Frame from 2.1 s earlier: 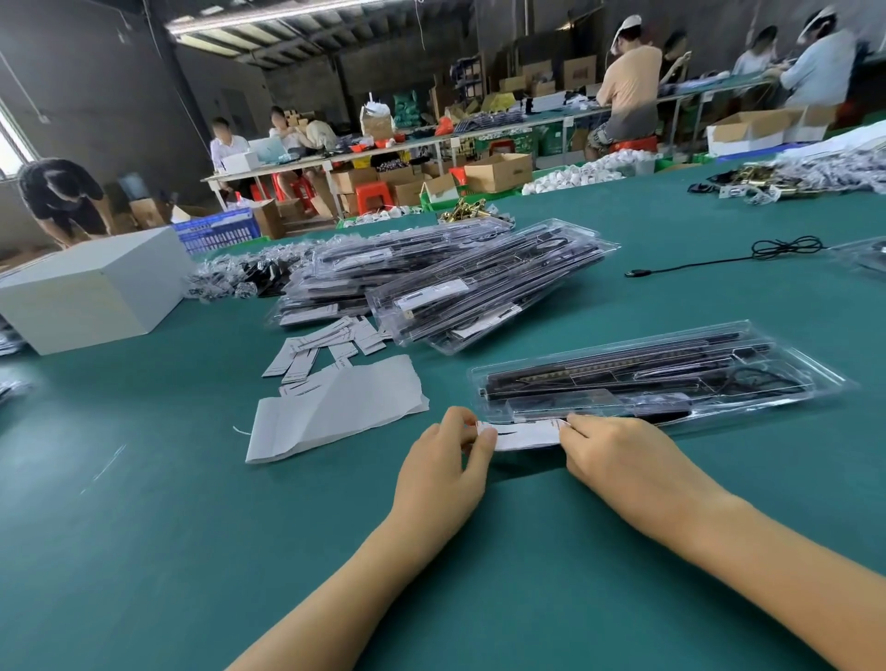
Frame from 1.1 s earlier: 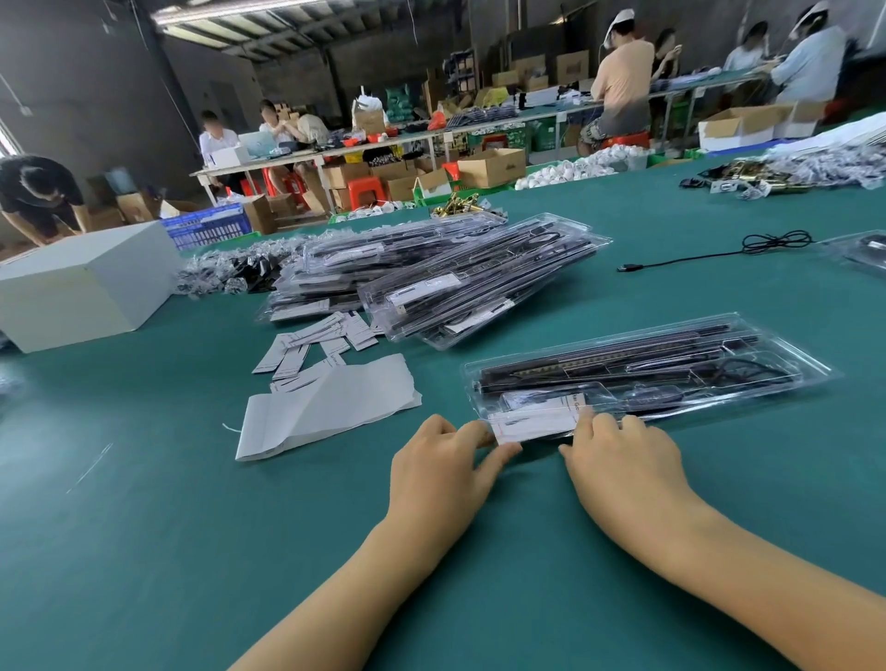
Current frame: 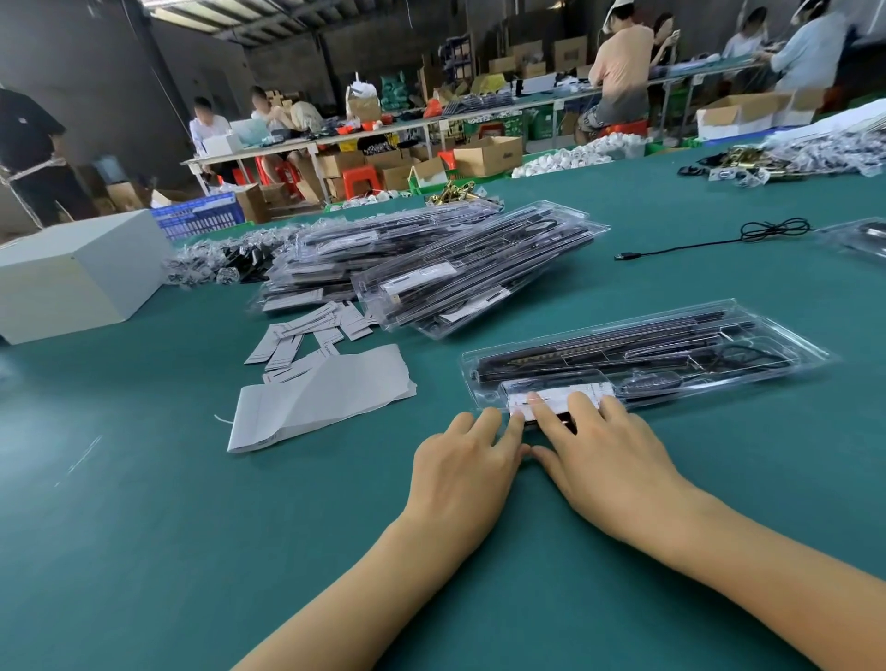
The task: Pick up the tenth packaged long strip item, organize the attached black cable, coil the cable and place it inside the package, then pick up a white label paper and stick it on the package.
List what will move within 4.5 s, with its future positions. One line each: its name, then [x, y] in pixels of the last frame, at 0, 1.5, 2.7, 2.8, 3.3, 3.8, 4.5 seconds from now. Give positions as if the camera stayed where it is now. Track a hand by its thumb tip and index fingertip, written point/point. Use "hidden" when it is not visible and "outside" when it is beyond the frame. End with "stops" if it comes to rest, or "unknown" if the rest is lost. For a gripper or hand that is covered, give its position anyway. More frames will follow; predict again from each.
clear blister pack with black light strips and cable: [637, 361] [637, 361] [626, 357] [627, 357] [603, 367] [571, 358] [564, 351]
small folded white paper card: [559, 401] [552, 397] [548, 415] [548, 415] [513, 419] [469, 422] [471, 419]
left hand: [518, 453]/[510, 424] [539, 452]/[523, 409] [520, 449]/[501, 465] [483, 409]/[478, 425] [467, 399]/[465, 411] [422, 416]/[427, 406] [414, 410]/[419, 406]
right hand: [546, 475]/[553, 417] [531, 458]/[545, 399] [568, 427]/[547, 420] [565, 424]/[546, 419] [517, 424]/[531, 425] [475, 429]/[487, 436] [486, 399]/[496, 402]

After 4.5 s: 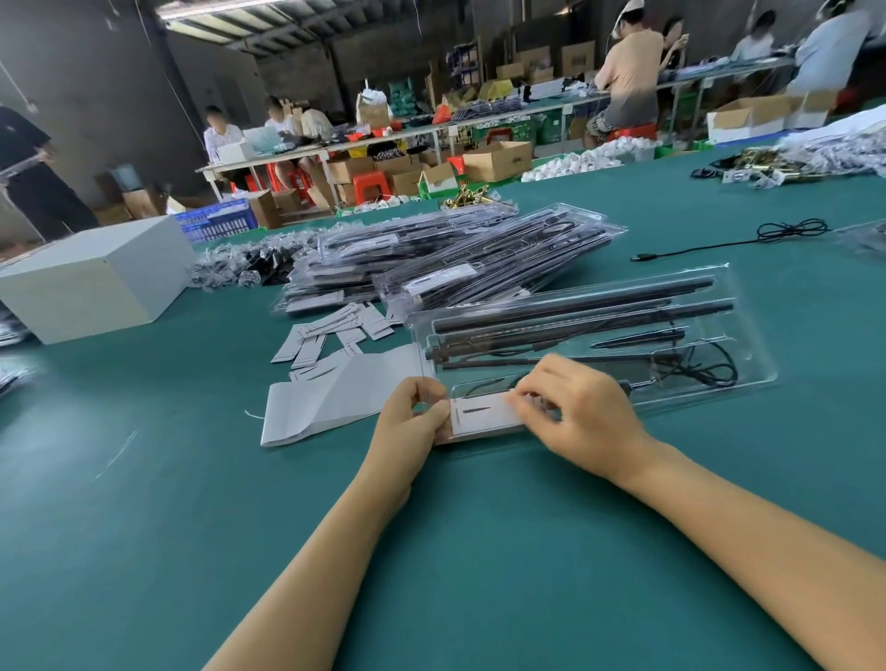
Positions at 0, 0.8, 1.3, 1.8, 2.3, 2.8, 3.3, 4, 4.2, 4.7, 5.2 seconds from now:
clear blister pack with black light strips and cable: [592, 344] [541, 408] [546, 411] [637, 362] stops
small folded white paper card: [498, 412] [446, 401] stops
white barcode label backing sheet: [342, 393] [342, 393] [351, 388] [348, 295] [450, 335] [439, 360] [443, 355] [449, 370] [454, 372] [297, 348] [346, 378]
small white barcode sticker: hidden hidden hidden [389, 309] [483, 323] [497, 369] [504, 384] [515, 406] [516, 360] [623, 302] [681, 312]
left hand: [441, 405]/[446, 400] [354, 423]/[397, 418] [319, 395]/[317, 406] [330, 331]/[354, 348] [384, 335]/[445, 332] [454, 377]/[461, 364] [487, 385]/[486, 368] [489, 394]/[485, 375] [449, 382]/[451, 372] [253, 411]/[250, 364] [337, 412]/[330, 394]
right hand: [513, 393]/[522, 397] [673, 352]/[707, 361] [685, 330]/[719, 329] [502, 379]/[526, 330] [517, 358]/[516, 366] [516, 365]/[518, 345] [488, 392]/[504, 388] [504, 383]/[501, 387] [541, 353]/[540, 363] [626, 328]/[640, 300] [691, 304]/[705, 296]

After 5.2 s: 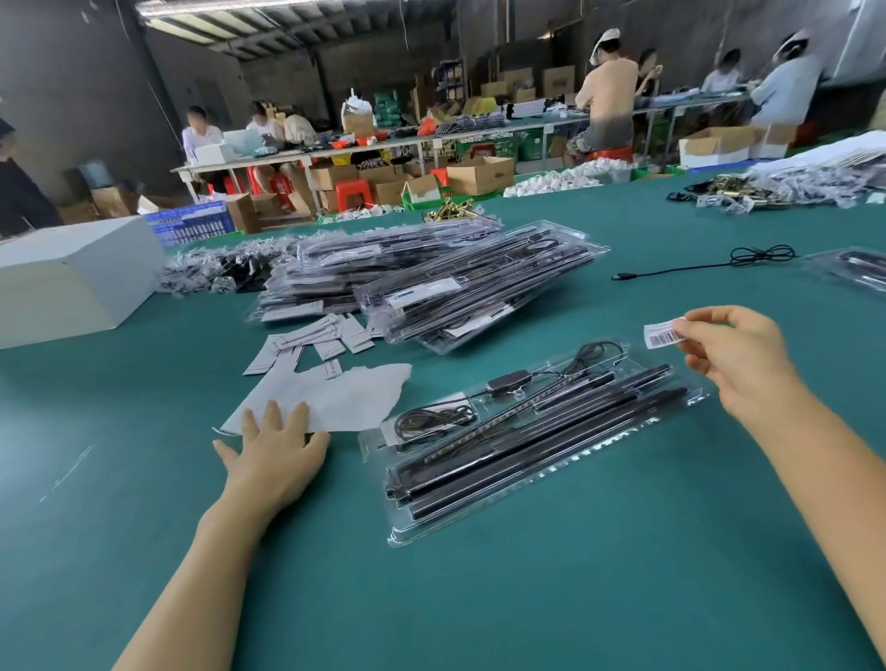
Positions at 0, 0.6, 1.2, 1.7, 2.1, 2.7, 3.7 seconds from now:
clear blister pack with black light strips and cable: [526, 436] [526, 436] [526, 436] [533, 426] [552, 408] [555, 411] [432, 224]
small folded white paper card: [428, 421] [428, 421] [428, 421] [428, 421] [428, 421] [428, 421] [372, 282]
small white barcode sticker: [664, 333] [578, 350] [578, 356] [582, 360] [603, 352] [601, 354] hidden
left hand: [313, 429]/[306, 409] [324, 425]/[341, 392] [325, 424]/[340, 392] [327, 425]/[339, 390] [326, 425]/[340, 391] [353, 403]/[348, 385] [316, 267]/[323, 291]
right hand: [673, 325]/[687, 318] [595, 336]/[593, 328] [593, 339]/[593, 332] [581, 337]/[623, 326] [615, 331]/[630, 317] [453, 510]/[458, 439] [578, 356]/[583, 343]

